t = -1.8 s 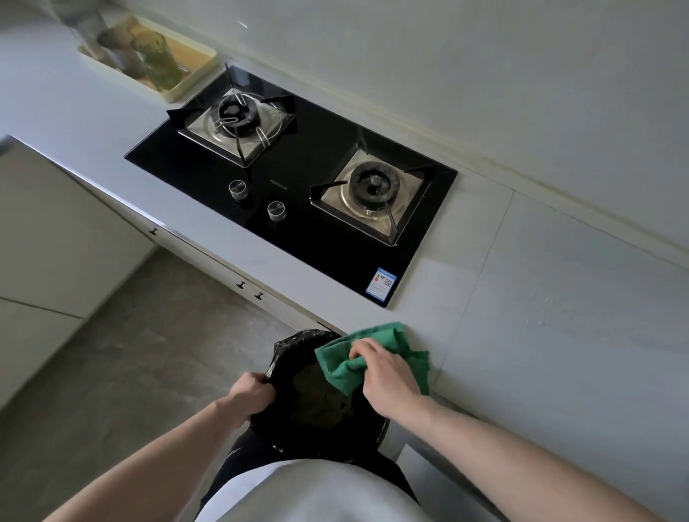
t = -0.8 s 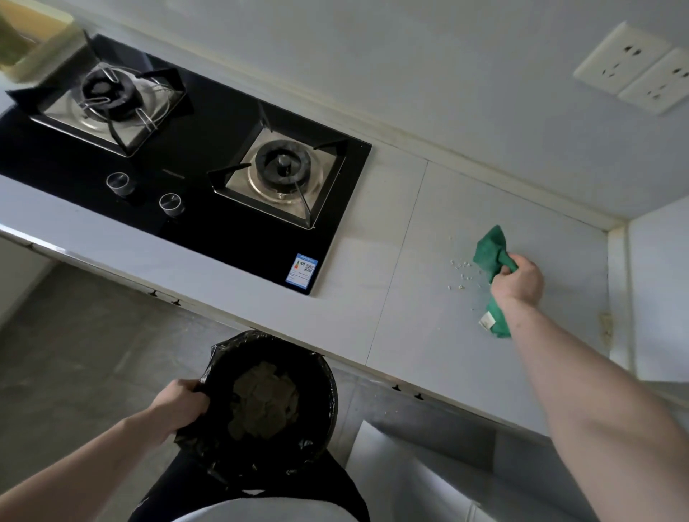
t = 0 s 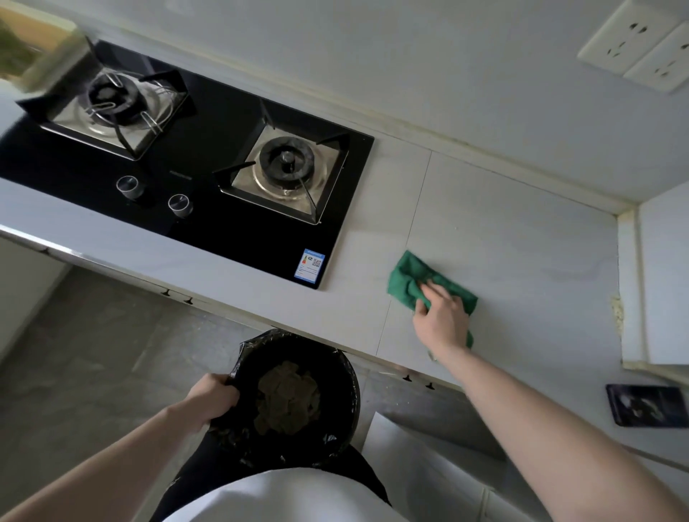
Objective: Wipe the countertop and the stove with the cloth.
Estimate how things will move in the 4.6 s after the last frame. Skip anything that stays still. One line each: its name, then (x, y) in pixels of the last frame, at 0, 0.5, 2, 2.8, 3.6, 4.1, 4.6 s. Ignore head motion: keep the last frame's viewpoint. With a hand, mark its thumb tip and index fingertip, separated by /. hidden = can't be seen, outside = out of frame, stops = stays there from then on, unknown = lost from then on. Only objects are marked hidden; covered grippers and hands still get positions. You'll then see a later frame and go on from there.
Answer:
green cloth: (426, 291) (466, 276) (399, 167) (385, 172) (353, 253) (289, 350) (388, 253)
black-lined trash bin: (289, 398) (285, 398) (268, 397) (269, 394) (279, 395) stops
left hand: (228, 403)/(243, 398) (224, 400)/(238, 399) (207, 392)/(211, 389) (206, 394)/(220, 391) (213, 410)/(224, 409) (217, 403)/(229, 405) (215, 405)/(231, 404)
right hand: (421, 306)/(419, 288) (480, 292)/(478, 268) (391, 168)/(397, 159) (397, 175)/(390, 164) (355, 265)/(349, 250) (298, 357)/(271, 354) (409, 259)/(392, 240)

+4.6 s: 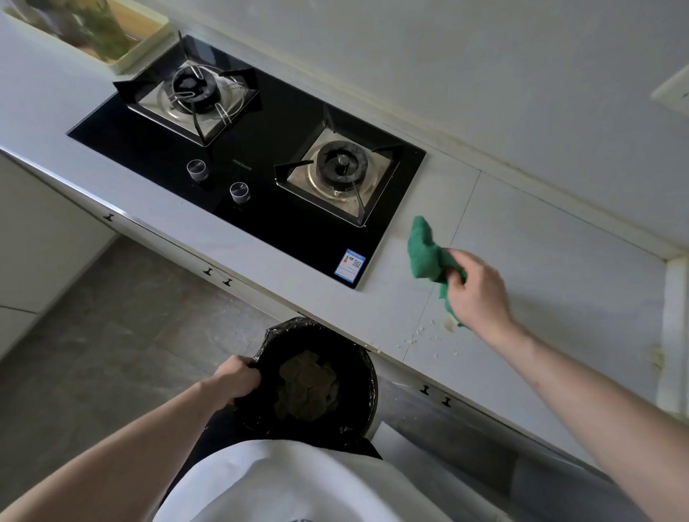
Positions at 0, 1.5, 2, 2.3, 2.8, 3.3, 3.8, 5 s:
green cloth: (435, 264) (360, 343) (373, 295) (335, 344) (404, 341) (526, 284) (512, 256) (417, 301)
black-lined trash bin: (309, 385) (322, 391) (322, 391) (314, 396) (300, 388) (307, 387) (319, 389) (328, 391)
left hand: (248, 382)/(262, 384) (263, 382)/(280, 384) (261, 387)/(278, 386) (259, 381)/(277, 380) (248, 361)/(260, 366) (250, 373)/(266, 373) (264, 386)/(277, 381) (268, 388)/(285, 387)
right hand: (455, 273)/(440, 252) (372, 336)/(361, 325) (373, 303)/(371, 292) (340, 352)/(328, 337) (420, 344)/(414, 335) (540, 293)/(536, 284) (516, 255)/(517, 256) (436, 303)/(422, 286)

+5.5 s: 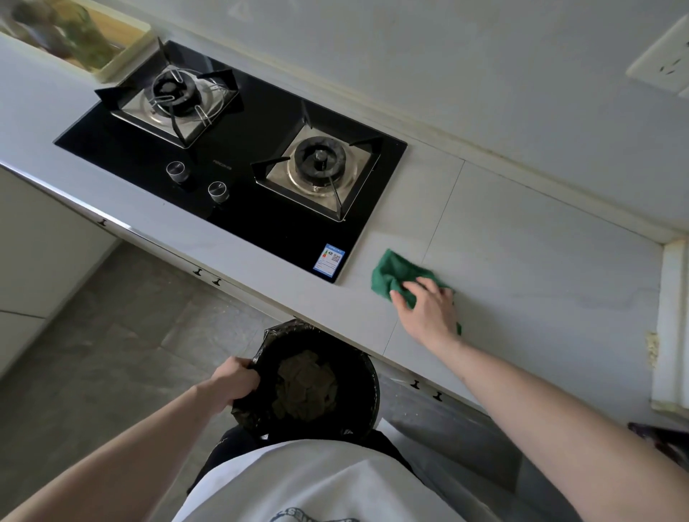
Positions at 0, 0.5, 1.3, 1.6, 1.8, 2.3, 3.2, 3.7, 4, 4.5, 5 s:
green cloth: (407, 282) (405, 297) (524, 200) (512, 197) (507, 191) (476, 218) (460, 255) (399, 298) (328, 365) (412, 350) (450, 319)
black-lined trash bin: (310, 384) (309, 383) (307, 391) (305, 396) (303, 391) (312, 391) (317, 392) (312, 388) (298, 390) (314, 396) (319, 398)
left hand: (247, 386)/(264, 383) (246, 387)/(263, 384) (249, 389)/(257, 388) (248, 386)/(256, 383) (248, 384)/(254, 381) (255, 389)/(262, 389) (259, 394)/(269, 394) (253, 380)/(269, 380) (252, 372)/(269, 374) (256, 378)/(272, 380) (261, 383)/(276, 382)
right hand: (395, 293)/(403, 288) (409, 291)/(407, 285) (537, 198)/(534, 191) (513, 196)/(518, 193) (500, 192)/(510, 183) (472, 222)/(473, 213) (464, 256)/(464, 248) (406, 308)/(404, 297) (333, 357)/(329, 350) (422, 342)/(416, 340) (464, 315)/(459, 311)

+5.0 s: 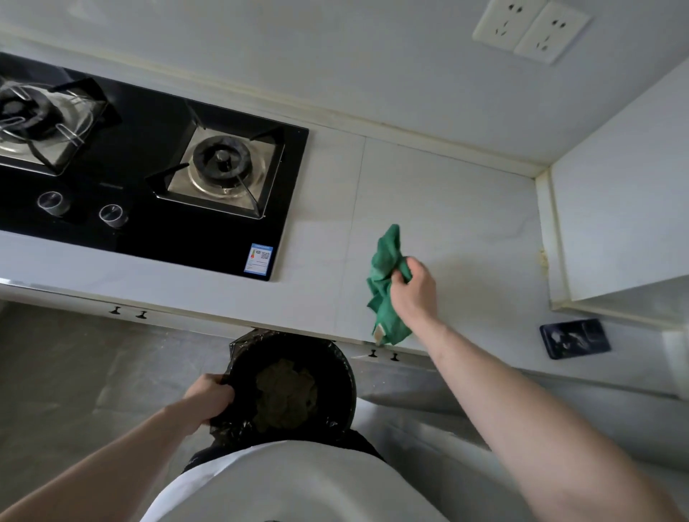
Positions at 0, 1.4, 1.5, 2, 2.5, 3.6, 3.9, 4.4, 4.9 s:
green cloth: (388, 282) (456, 271) (441, 278) (328, 366) (455, 287) (526, 248) (529, 254) (465, 276) (463, 259)
black-lined trash bin: (287, 394) (310, 391) (311, 391) (299, 403) (303, 400) (327, 396) (327, 397) (338, 396) (335, 399)
left hand: (223, 399)/(240, 394) (248, 410)/(259, 406) (250, 409)/(262, 403) (250, 396)/(263, 394) (244, 390)/(255, 390) (270, 395)/(281, 391) (272, 390)/(285, 384) (281, 391)/(294, 388) (277, 388)/(292, 385)
right hand: (398, 275)/(393, 273) (457, 288)/(458, 273) (441, 294)/(442, 279) (346, 376)/(335, 358) (464, 291)/(466, 280) (525, 259)/(533, 251) (529, 260)/(543, 254) (467, 286)/(475, 275) (474, 268)/(476, 253)

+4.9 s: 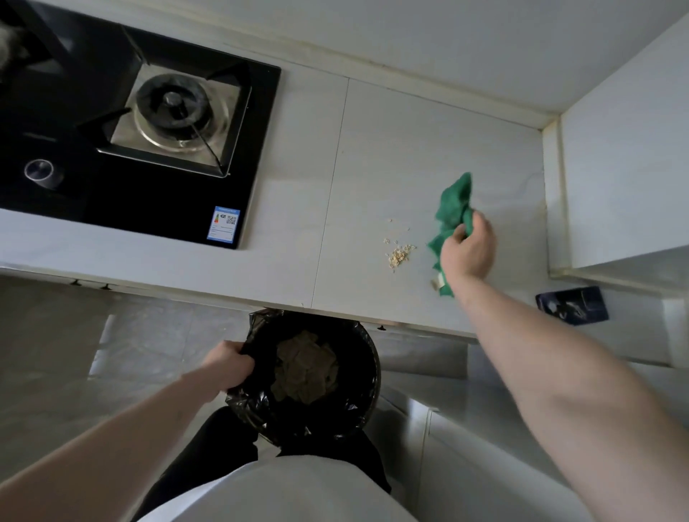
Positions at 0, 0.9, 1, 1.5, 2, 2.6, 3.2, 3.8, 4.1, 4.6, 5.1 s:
green cloth: (452, 223) (519, 195) (509, 194) (424, 230) (387, 245) (406, 240) (331, 332) (397, 224) (378, 226) (309, 332) (354, 207)
black-lined trash bin: (308, 377) (320, 375) stops
left hand: (244, 367)/(261, 363) (258, 365)/(271, 364) (260, 363)/(271, 363) (259, 365)/(271, 369) (257, 365)/(269, 368) (258, 364)/(272, 365) (256, 364)/(267, 366) (257, 364)/(271, 365) (257, 361)/(271, 362) (253, 364)/(266, 366) (251, 362)/(266, 365)
right hand: (463, 233)/(466, 217) (514, 212)/(526, 199) (507, 210)/(517, 196) (428, 246)/(423, 223) (404, 258)/(398, 237) (416, 252)/(413, 236) (343, 330)/(337, 320) (408, 227)/(410, 221) (379, 240)/(381, 222) (333, 329)/(314, 321) (369, 208)/(361, 194)

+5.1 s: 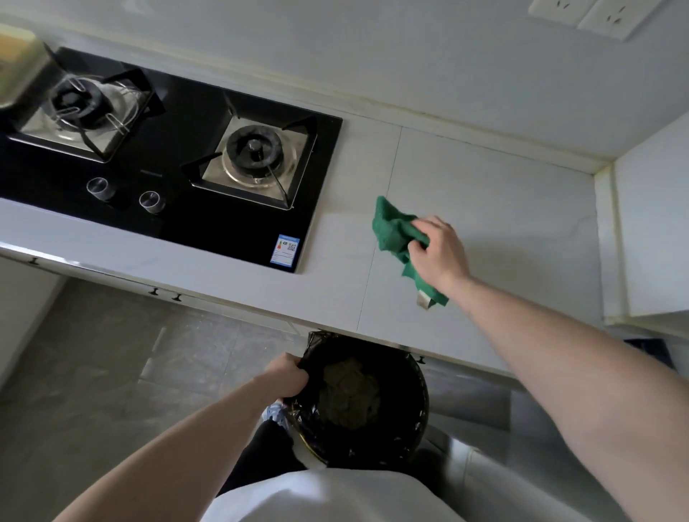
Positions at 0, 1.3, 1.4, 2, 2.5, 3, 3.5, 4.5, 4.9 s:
green cloth: (403, 241) (340, 335) (329, 373) (474, 243) (548, 230) (528, 239) (433, 291) (401, 240) (312, 341)
black-lined trash bin: (357, 400) (328, 389) (320, 396) (331, 392) (336, 393) (348, 396) (351, 398) (313, 395) (308, 394)
left hand: (298, 377)/(310, 382) (271, 373)/(284, 378) (271, 374)/(281, 380) (268, 378)/(283, 379) (279, 382)/(292, 379) (291, 387)/(304, 384) (293, 384)/(303, 387) (250, 393)/(263, 394) (247, 393)/(255, 397)
right hand: (417, 242)/(410, 229) (352, 333)/(345, 324) (340, 363)/(330, 357) (487, 252)/(487, 241) (562, 243)/(563, 230) (531, 254)/(535, 241) (439, 304)/(439, 294) (401, 250)/(404, 240) (330, 342)/(319, 334)

